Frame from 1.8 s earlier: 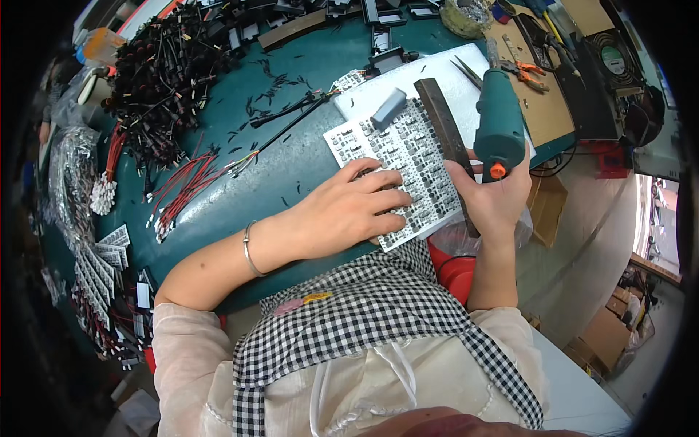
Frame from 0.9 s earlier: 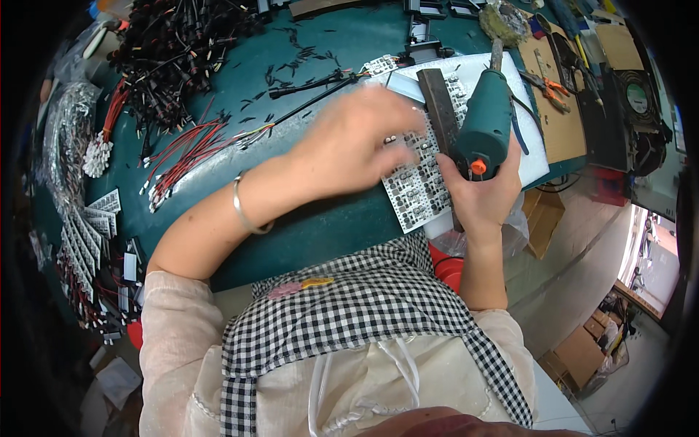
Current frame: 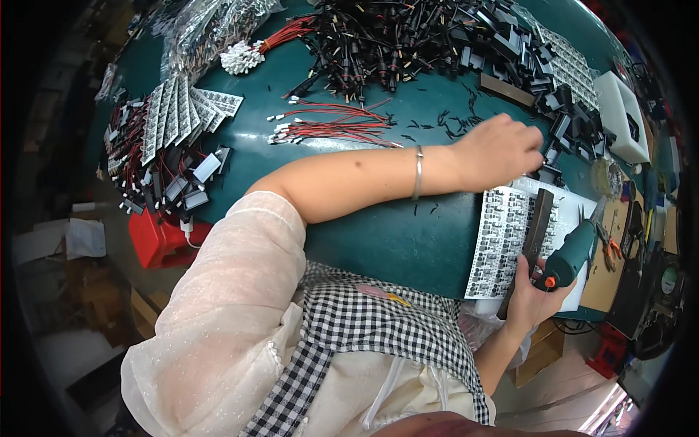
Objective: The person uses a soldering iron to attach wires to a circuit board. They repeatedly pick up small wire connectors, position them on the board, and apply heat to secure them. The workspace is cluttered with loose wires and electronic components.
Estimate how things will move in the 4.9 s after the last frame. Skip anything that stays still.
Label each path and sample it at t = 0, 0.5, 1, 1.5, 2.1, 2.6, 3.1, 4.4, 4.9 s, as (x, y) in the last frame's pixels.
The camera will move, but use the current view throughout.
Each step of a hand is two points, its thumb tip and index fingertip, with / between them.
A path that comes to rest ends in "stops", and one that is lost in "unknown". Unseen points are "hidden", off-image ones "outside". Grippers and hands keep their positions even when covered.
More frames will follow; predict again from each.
green soldering gun: (571, 253) (580, 260) (596, 305) (569, 259) (565, 256) (568, 257) (541, 271) (568, 283) (557, 285)
small black rectangular plastic case: (477, 154) (445, 132) stops
short black connector cable: hidden hidden (487, 235) (492, 275) (488, 268) (480, 261) (483, 255) (474, 183) (473, 186)
left hand: (520, 166)/(528, 160) (350, 40)/(348, 30) (521, 186)/(532, 179) (489, 272)/(493, 260) (492, 268)/(498, 253) (488, 272)/(498, 254) (481, 256)/(493, 246) (468, 183)/(473, 175) (466, 182)/(472, 177)
right hand: (523, 258)/(566, 257) (539, 260)/(571, 261) (524, 296)/(573, 279) (509, 273)/(520, 262) (495, 278)/(535, 248) (502, 271)/(522, 263) (482, 272)/(500, 262) (534, 308)/(553, 276) (520, 308)/(533, 288)

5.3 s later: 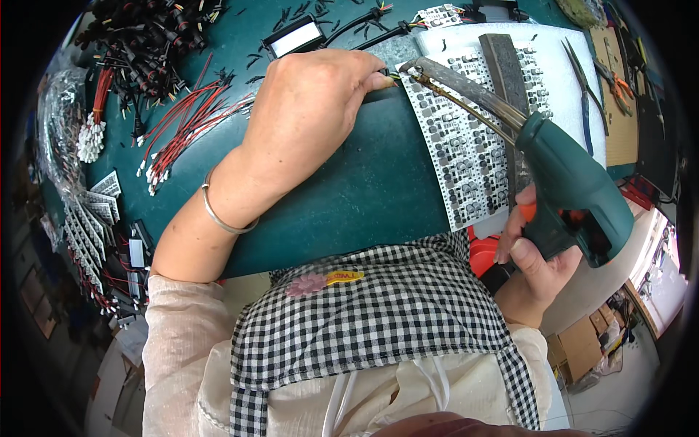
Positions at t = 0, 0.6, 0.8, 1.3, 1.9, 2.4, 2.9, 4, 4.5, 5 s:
green soldering gun: (568, 178) (575, 175) (578, 177) (572, 174) (589, 175) (573, 165) (598, 168) (594, 181) (585, 183) (571, 177)
right hand: (515, 238)/(537, 183) (516, 236)/(541, 183) (520, 237)/(543, 184) (518, 234)/(541, 183) (529, 236)/(550, 182) (518, 235)/(541, 184) (544, 240)/(553, 172) (548, 242)/(557, 177) (532, 243)/(549, 186) (515, 238)/(538, 187)

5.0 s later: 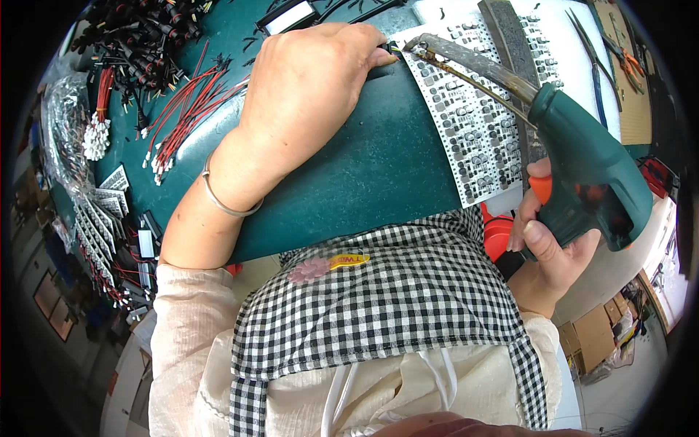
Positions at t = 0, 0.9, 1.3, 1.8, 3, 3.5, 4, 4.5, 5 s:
green soldering gun: (584, 147) (608, 155) (608, 160) (592, 168) (615, 167) (609, 171) (599, 173) (577, 167) (587, 167)
short black connector cable: (388, 47) (388, 48) (366, 55) (373, 56) (380, 56) (392, 58) (397, 61) (397, 66) (395, 70)
left hand: (381, 55)/(377, 41) (377, 61)/(376, 45) (387, 55)/(373, 46) (391, 58)/(378, 51) (389, 59)/(380, 49) (386, 64)/(388, 47) (391, 61)/(393, 51) (384, 62)/(389, 54) (385, 64)/(389, 56)
right hand: (528, 213)/(551, 160) (558, 223)/(567, 155) (554, 225)/(570, 163) (532, 234)/(555, 176) (557, 232)/(571, 161) (550, 239)/(571, 168) (539, 239)/(568, 172) (513, 233)/(546, 177) (524, 235)/(549, 172)

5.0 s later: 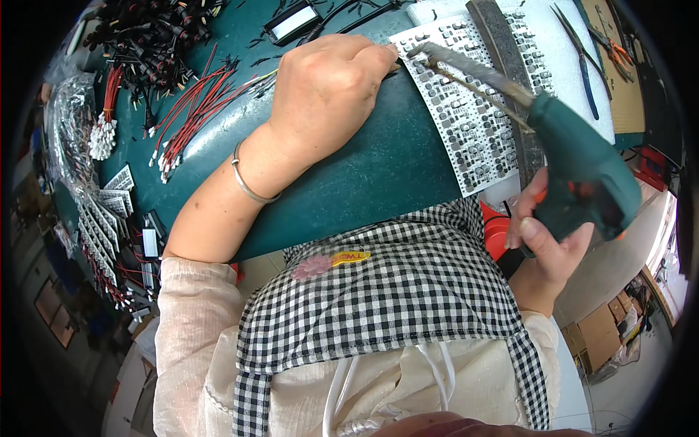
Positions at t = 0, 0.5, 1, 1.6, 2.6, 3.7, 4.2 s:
green soldering gun: (579, 151) (568, 150) (614, 156) (623, 166) (622, 170) (597, 105) (590, 105)
short black connector cable: (394, 68) (396, 67) (396, 68) hidden (353, 73) stops
short black connector cable: hidden hidden hidden hidden (215, 14) (476, 158) (477, 159)
left hand: (384, 64)/(388, 55) (385, 63)/(391, 53) (383, 61)/(392, 53) (381, 68)/(385, 61) (189, 34)/(185, 37) (473, 165)/(478, 141) (466, 156)/(466, 165)
right hand: (523, 219)/(544, 160) (516, 213)/(541, 164) (553, 227)/(562, 154) (565, 231)/(573, 153) (570, 225)/(576, 151) (504, 160)/(538, 97) (499, 163)/(529, 101)

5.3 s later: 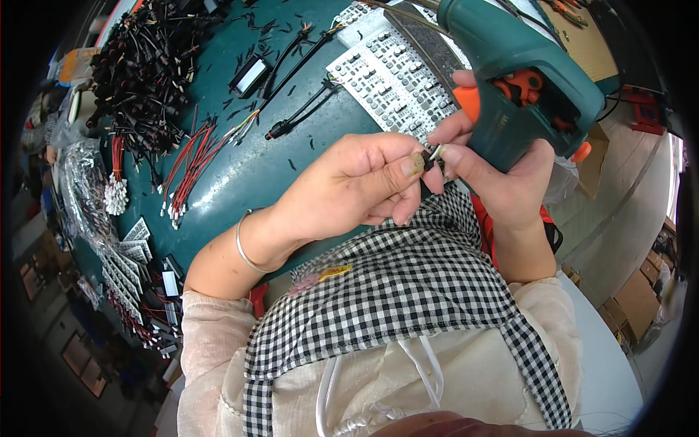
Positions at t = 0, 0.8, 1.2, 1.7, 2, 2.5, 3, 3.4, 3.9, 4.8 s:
green soldering gun: (511, 60) (509, 67) (514, 77) (556, 133) (548, 130) (524, 118) (522, 119) (542, 107) (550, 120) (533, 123)
short black connector cable: (426, 162) (418, 150) (387, 117) (335, 90) stops
left hand: (419, 154)/(435, 189) (416, 158)/(413, 148) (382, 126)/(373, 119) (334, 101)/(323, 94) (334, 99)/(324, 93) (334, 98)/(322, 94) (334, 99)/(322, 94) (338, 101)/(313, 106) (340, 95)/(317, 99) (343, 99)/(316, 107)
right hand: (447, 144)/(459, 75) (438, 159)/(454, 85) (448, 156)/(466, 90) (517, 206)/(535, 135) (506, 211)/(527, 134) (484, 202)/(505, 135) (482, 201)/(503, 138) (506, 186)/(515, 124) (516, 198)/(524, 133) (497, 207)/(513, 146)

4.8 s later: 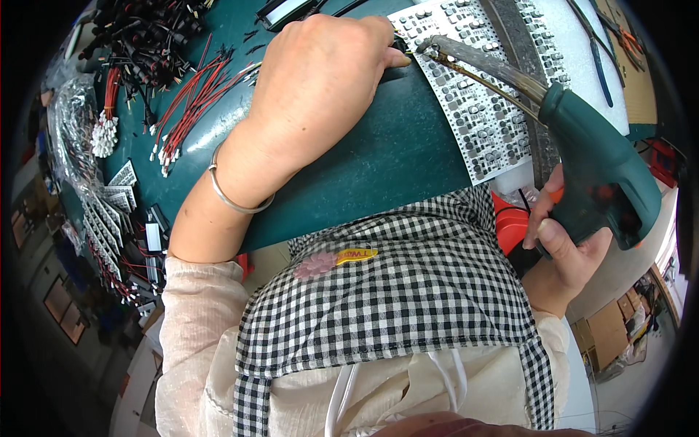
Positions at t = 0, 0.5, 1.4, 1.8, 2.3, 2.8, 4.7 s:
green soldering gun: (595, 150) (591, 150) (616, 160) (617, 170) (605, 169) (586, 165) (621, 173)
left hand: (399, 56)/(364, 57) (396, 58)/(365, 60) (397, 58)/(371, 53) (405, 60)/(381, 57) (399, 62)/(369, 63) (397, 63)/(366, 65) (386, 55)/(384, 39)
right hand: (545, 224)/(564, 162) (533, 220)/(563, 163) (569, 226)/(580, 155) (568, 234)/(582, 163) (548, 235)/(575, 166) (526, 229)/(562, 169) (572, 230)/(586, 160)

